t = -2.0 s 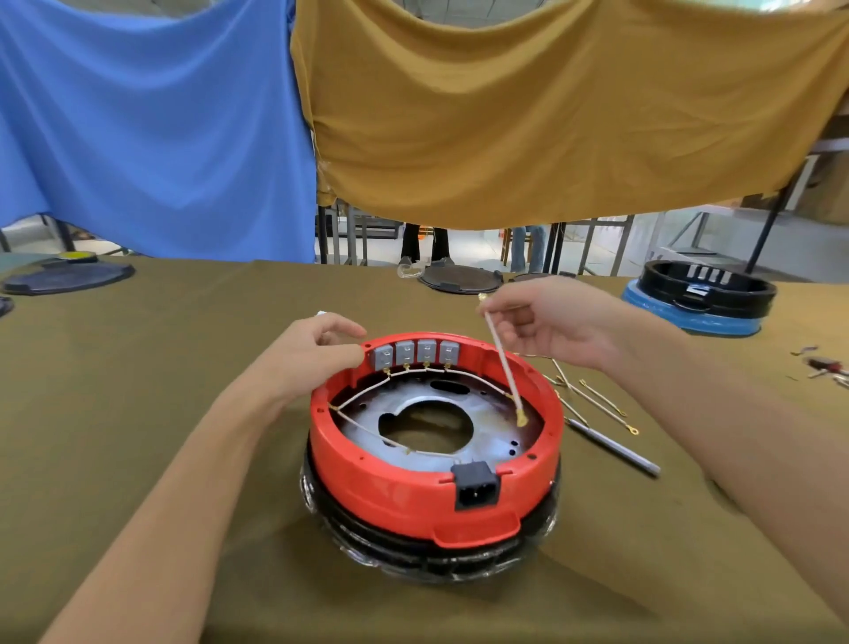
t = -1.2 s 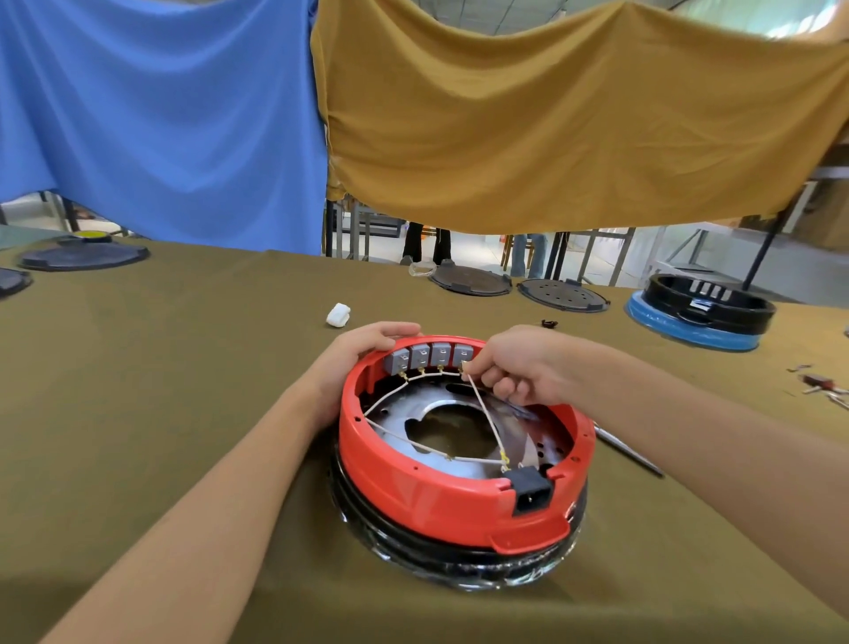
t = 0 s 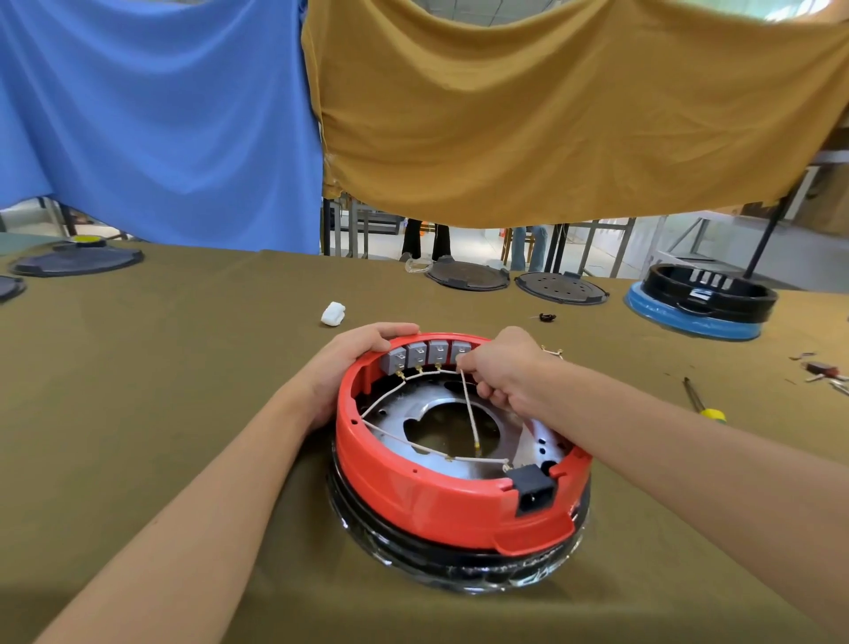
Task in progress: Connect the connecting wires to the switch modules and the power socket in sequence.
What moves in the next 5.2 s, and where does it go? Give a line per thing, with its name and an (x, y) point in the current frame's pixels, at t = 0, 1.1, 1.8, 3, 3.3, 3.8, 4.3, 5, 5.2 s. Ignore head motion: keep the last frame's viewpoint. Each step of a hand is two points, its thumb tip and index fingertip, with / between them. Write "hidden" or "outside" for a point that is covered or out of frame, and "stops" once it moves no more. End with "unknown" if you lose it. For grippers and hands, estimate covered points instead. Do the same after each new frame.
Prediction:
long white wire with ring terminal: (470, 408) (474, 413) (492, 413) (493, 403) stops
short white wire with brass terminals: (612, 392) (612, 392) (612, 392) (612, 392) (617, 396) (616, 364) (555, 307) (458, 363) (456, 363)
left hand: (389, 351)/(420, 336) (388, 351)/(422, 336) (391, 352)/(423, 337) (395, 351)/(416, 329) (392, 349)/(408, 326) (394, 347)/(409, 329) (396, 348)/(416, 329) (425, 343)/(433, 335) (420, 346)/(432, 337)
right hand: (465, 367)/(466, 373) (464, 355)/(472, 367) (465, 358)/(478, 361) (611, 317)/(602, 324) (600, 379)/(606, 382) (609, 349)/(602, 372) (541, 296)/(534, 303) (443, 352)/(442, 353) (442, 353)/(442, 355)

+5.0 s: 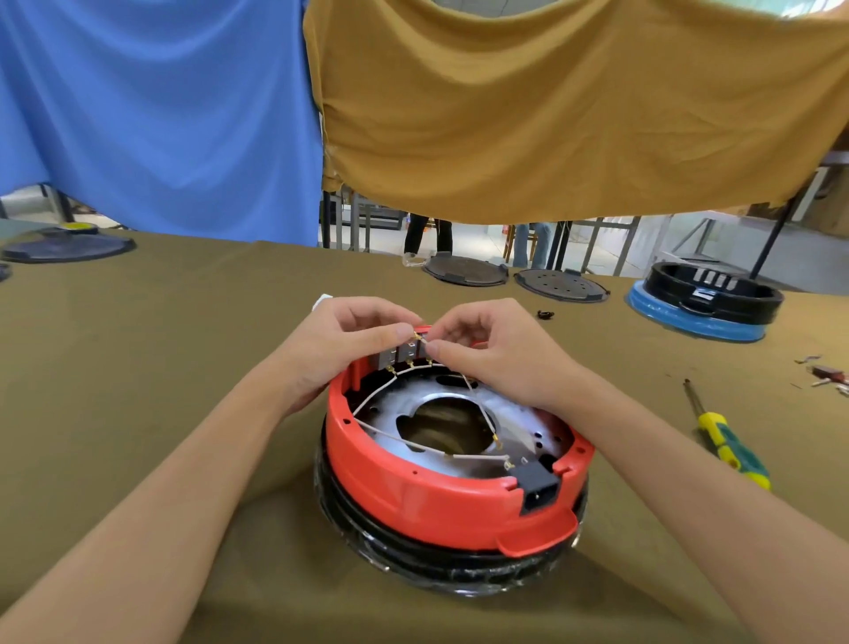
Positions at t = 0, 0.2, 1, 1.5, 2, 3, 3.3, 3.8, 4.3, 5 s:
round red and black cooker base: (454, 454) (454, 454) (416, 444) (410, 438) (447, 451) (449, 465) (449, 465) (456, 468) stops
short white wire with brass terminals: (443, 359) (441, 358) (616, 399) (613, 397) stops
short white wire with brass terminals: (579, 409) (579, 409) (579, 409) (566, 389) (580, 333) (428, 351) (430, 359) (448, 373) (438, 381) (439, 380)
left hand: (412, 337)/(420, 329) (406, 340)/(420, 331) (362, 346)/(378, 313) (354, 342)/(377, 316) (372, 356)/(413, 333) (400, 331)/(405, 331) (404, 338)/(402, 338) (388, 354)/(415, 336) (386, 359)/(419, 341) (388, 359)/(422, 341)
right hand: (430, 347)/(430, 348) (429, 348)/(429, 350) (604, 382)/(601, 385) (570, 387)/(579, 402) (569, 312)/(560, 308) (409, 331)/(401, 349) (410, 334)/(413, 353) (433, 366)/(444, 356) (426, 375)/(438, 359) (425, 369)/(428, 356)

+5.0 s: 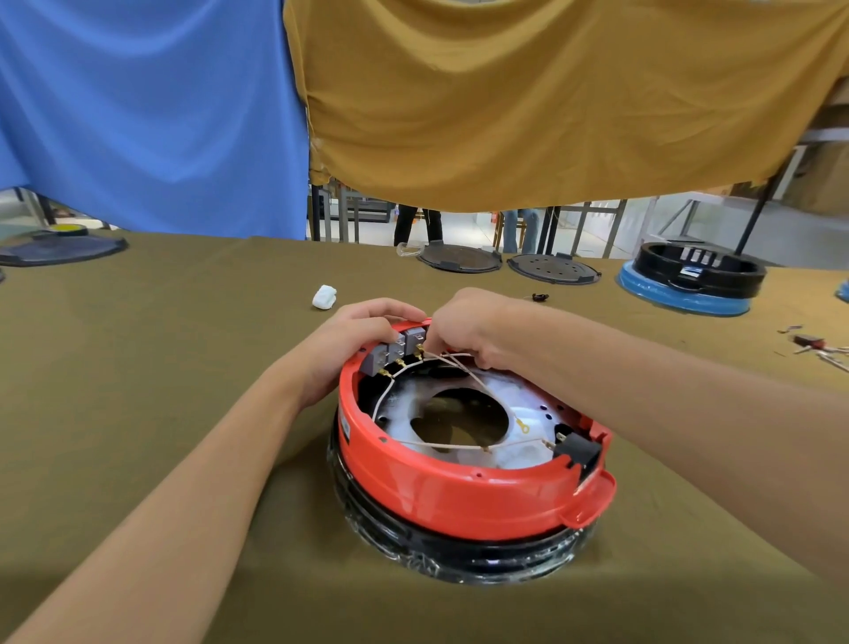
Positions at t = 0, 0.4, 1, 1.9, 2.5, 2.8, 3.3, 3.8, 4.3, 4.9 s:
short white wire with brass terminals: (444, 360) (442, 363) (438, 368) (424, 355) (425, 360) (447, 369) (446, 368) (440, 360) (459, 362) (459, 362)

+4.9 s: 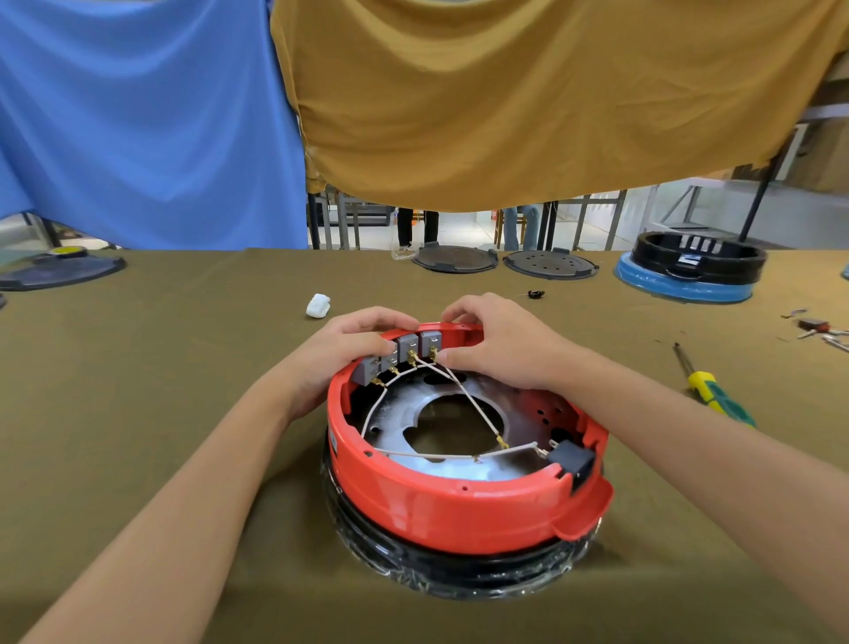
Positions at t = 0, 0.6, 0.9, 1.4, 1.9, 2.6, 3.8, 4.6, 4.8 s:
round red and black cooker base: (464, 454) (466, 455) (456, 454) (445, 450) (442, 451) (451, 452) (480, 470) stops
branched white wire with brass terminals: hidden hidden hidden (542, 347) (536, 341) (542, 301) (441, 318) (442, 327) (437, 330)
left hand: (395, 351)/(419, 331) (395, 352)/(419, 330) (394, 345)/(402, 316) (385, 342)/(402, 319) (382, 339)/(405, 324) (387, 339)/(409, 323) (415, 342)/(427, 324) (417, 331)/(415, 341) (407, 329)/(417, 336)
right hand: (434, 354)/(439, 319) (424, 342)/(438, 321) (463, 300)/(464, 299) (568, 337)/(573, 332) (524, 343)/(534, 340) (546, 299)/(540, 304) (441, 314)/(444, 328) (443, 324)/(443, 336) (435, 331)/(431, 313)

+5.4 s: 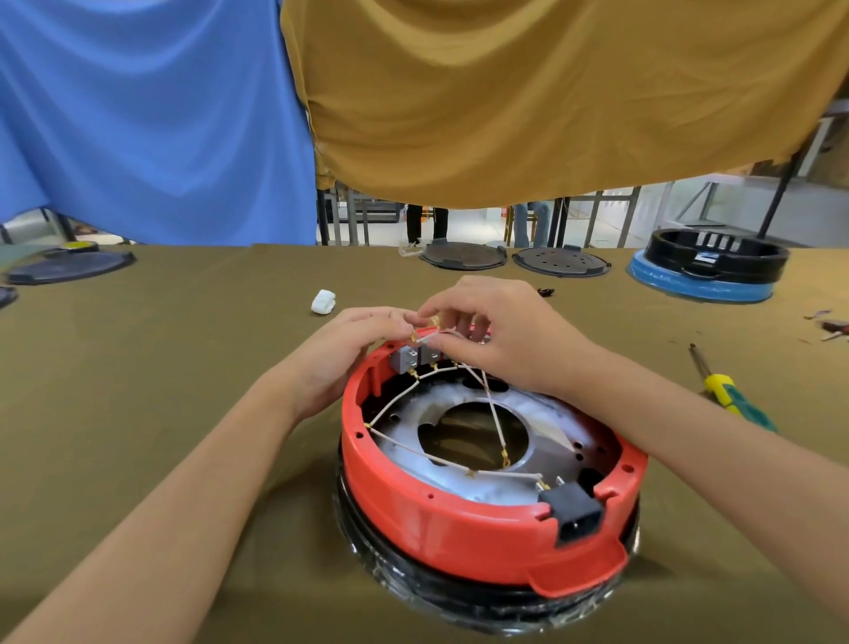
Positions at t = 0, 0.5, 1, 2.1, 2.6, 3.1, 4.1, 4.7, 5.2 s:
branched white wire with brass terminals: (440, 333) (436, 341) (440, 359) (439, 359) (441, 368) (442, 367) (439, 365) stops
left hand: (414, 332)/(428, 342) (419, 336)/(430, 347) (420, 363)/(420, 367) (429, 379)/(431, 373) (424, 377)/(423, 378) (423, 376)/(423, 377) (425, 369)/(420, 368) (427, 373)/(422, 372) (424, 370)/(420, 366)
right hand: (429, 337)/(421, 322) (433, 341)/(431, 343) (445, 367)/(442, 350) (445, 356)/(448, 339) (457, 364)/(449, 346) (459, 359)/(451, 345) (446, 363)/(444, 357) (439, 362)/(436, 359) (446, 348)/(437, 357)

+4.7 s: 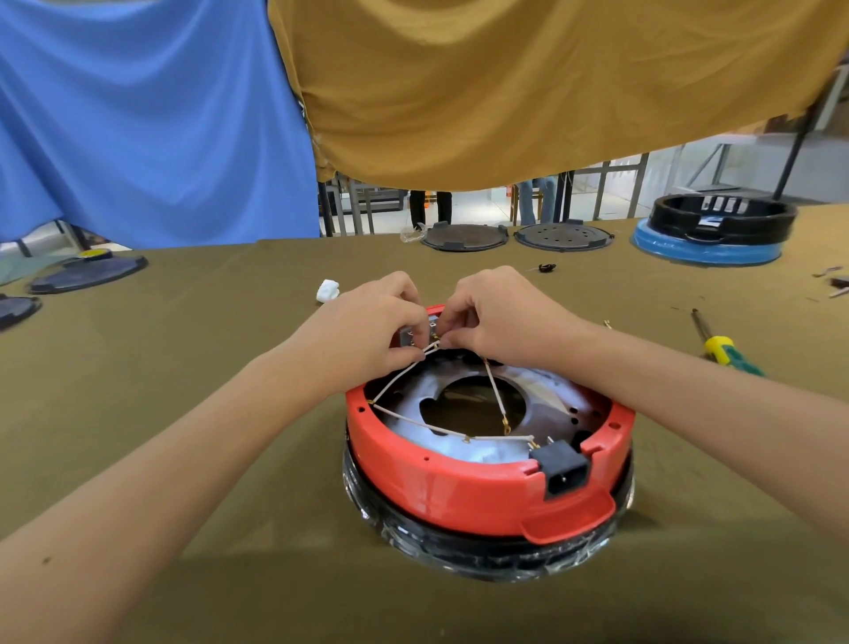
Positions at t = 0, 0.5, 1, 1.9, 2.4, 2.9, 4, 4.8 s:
branched white wire with brass terminals: (436, 344) (433, 346) (433, 344) (436, 343) (433, 341) (425, 350) stops
left hand: (427, 351)/(422, 350) (424, 348)/(420, 345) (424, 350)/(420, 348) (424, 350)/(420, 350) (423, 347)/(419, 348) (408, 347)/(411, 307) (409, 339)/(417, 311) (404, 341)/(417, 313)
right hand: (438, 340)/(435, 337) (444, 326)/(437, 336) (438, 327)/(434, 333) (438, 331)/(419, 309) (432, 336)/(412, 316) (425, 351)/(430, 346) (417, 354)/(430, 355) (417, 351)/(432, 354)

